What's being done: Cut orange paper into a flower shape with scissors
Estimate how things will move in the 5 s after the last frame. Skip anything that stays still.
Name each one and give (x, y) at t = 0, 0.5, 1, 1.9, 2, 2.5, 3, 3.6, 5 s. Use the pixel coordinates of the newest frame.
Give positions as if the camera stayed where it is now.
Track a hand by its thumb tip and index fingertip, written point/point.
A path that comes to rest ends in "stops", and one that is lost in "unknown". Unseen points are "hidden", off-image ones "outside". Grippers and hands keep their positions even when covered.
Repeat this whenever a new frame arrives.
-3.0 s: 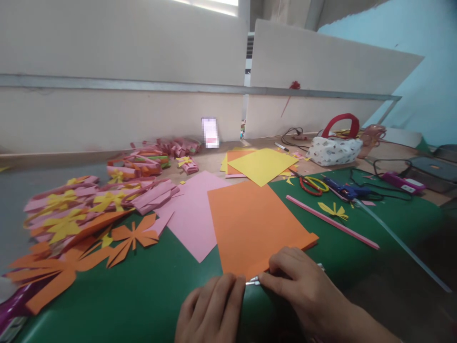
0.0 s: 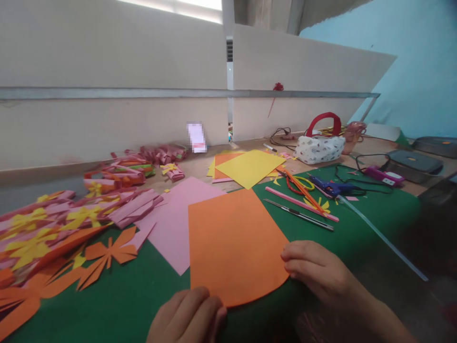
orange paper sheet: (234, 244) (233, 240) (233, 238) (232, 237) (232, 239) (234, 239) (240, 236) (231, 239) (231, 241)
right hand: (295, 271)/(286, 273) (280, 265)/(287, 276) (276, 265)/(287, 275) (292, 251)/(290, 261) (286, 266)/(277, 269) (297, 285)/(277, 264) (330, 280)/(311, 241) (279, 299)/(265, 278) (285, 295)/(264, 279)

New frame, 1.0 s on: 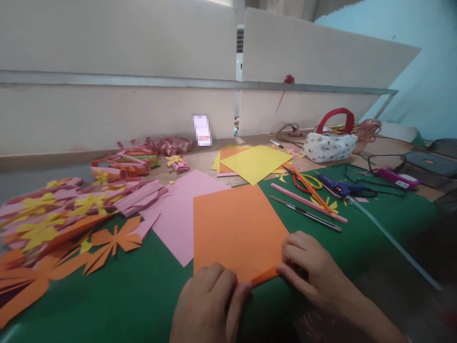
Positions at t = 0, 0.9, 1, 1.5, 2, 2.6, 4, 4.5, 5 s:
left hand: (241, 282)/(233, 300) (244, 278)/(230, 297) (242, 279)/(229, 295) (242, 281)/(230, 299) (243, 279)/(229, 298) (251, 270)/(247, 286) unknown
right hand: (280, 263)/(292, 274) (297, 250)/(295, 260) (291, 265)/(282, 267) (301, 284)/(281, 262) (338, 283)/(321, 242) (284, 298)/(269, 276) (290, 295)/(268, 277) (302, 285)/(286, 281) (294, 272)/(281, 275)

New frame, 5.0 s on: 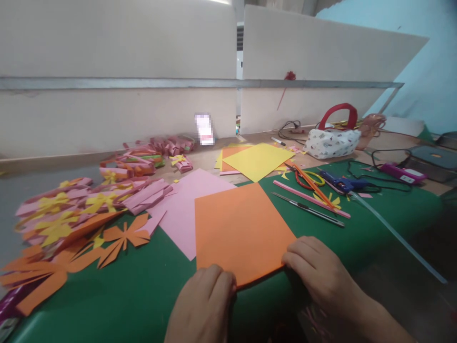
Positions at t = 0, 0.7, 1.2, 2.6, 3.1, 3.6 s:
right hand: (297, 264)/(284, 268) (285, 249)/(287, 257) (279, 283)/(262, 268) (299, 285)/(274, 264) (297, 275)/(284, 275) (283, 254)/(286, 266)

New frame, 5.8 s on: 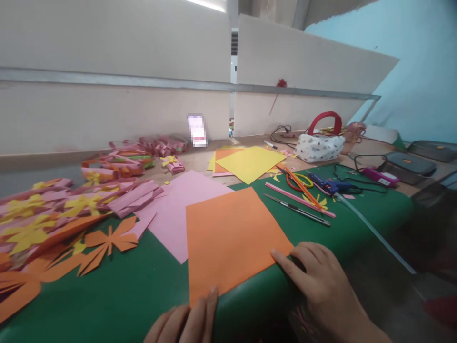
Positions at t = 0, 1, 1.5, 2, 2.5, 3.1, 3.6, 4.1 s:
metal craft knife: (298, 211) (299, 220) (323, 239) (319, 242) (313, 246) (317, 249) (313, 254) (307, 256)
right hand: (296, 272)/(276, 253) (330, 229)/(307, 220) (346, 249)/(332, 233) (343, 250)/(325, 242) (334, 252)/(318, 244) (339, 253)/(321, 246) (331, 258)/(313, 251) (326, 259)/(309, 253)

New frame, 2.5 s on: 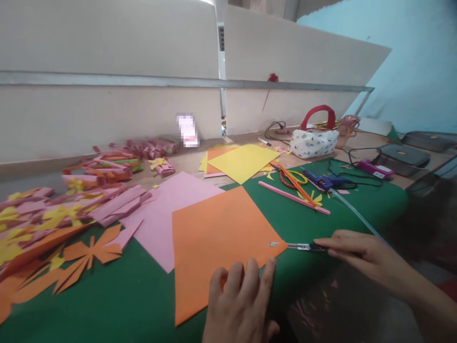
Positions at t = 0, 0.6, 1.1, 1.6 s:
metal craft knife: (307, 247) (311, 250) (306, 256) (299, 258)
right hand: (329, 252)/(312, 244) (334, 253)/(315, 245) (325, 258)/(307, 251) (320, 260)/(303, 254)

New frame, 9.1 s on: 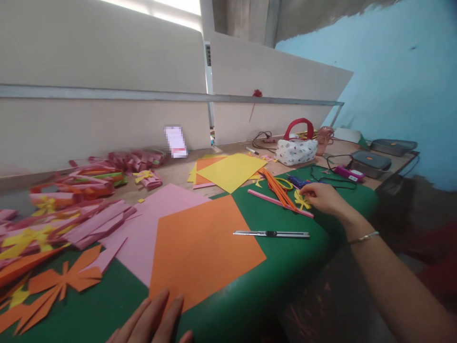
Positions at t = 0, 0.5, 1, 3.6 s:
yellow paper flower: (301, 199) (300, 195) (212, 246) (167, 237)
right hand: (301, 195)/(301, 196) (305, 194)/(301, 182) (221, 237)/(221, 216) unknown

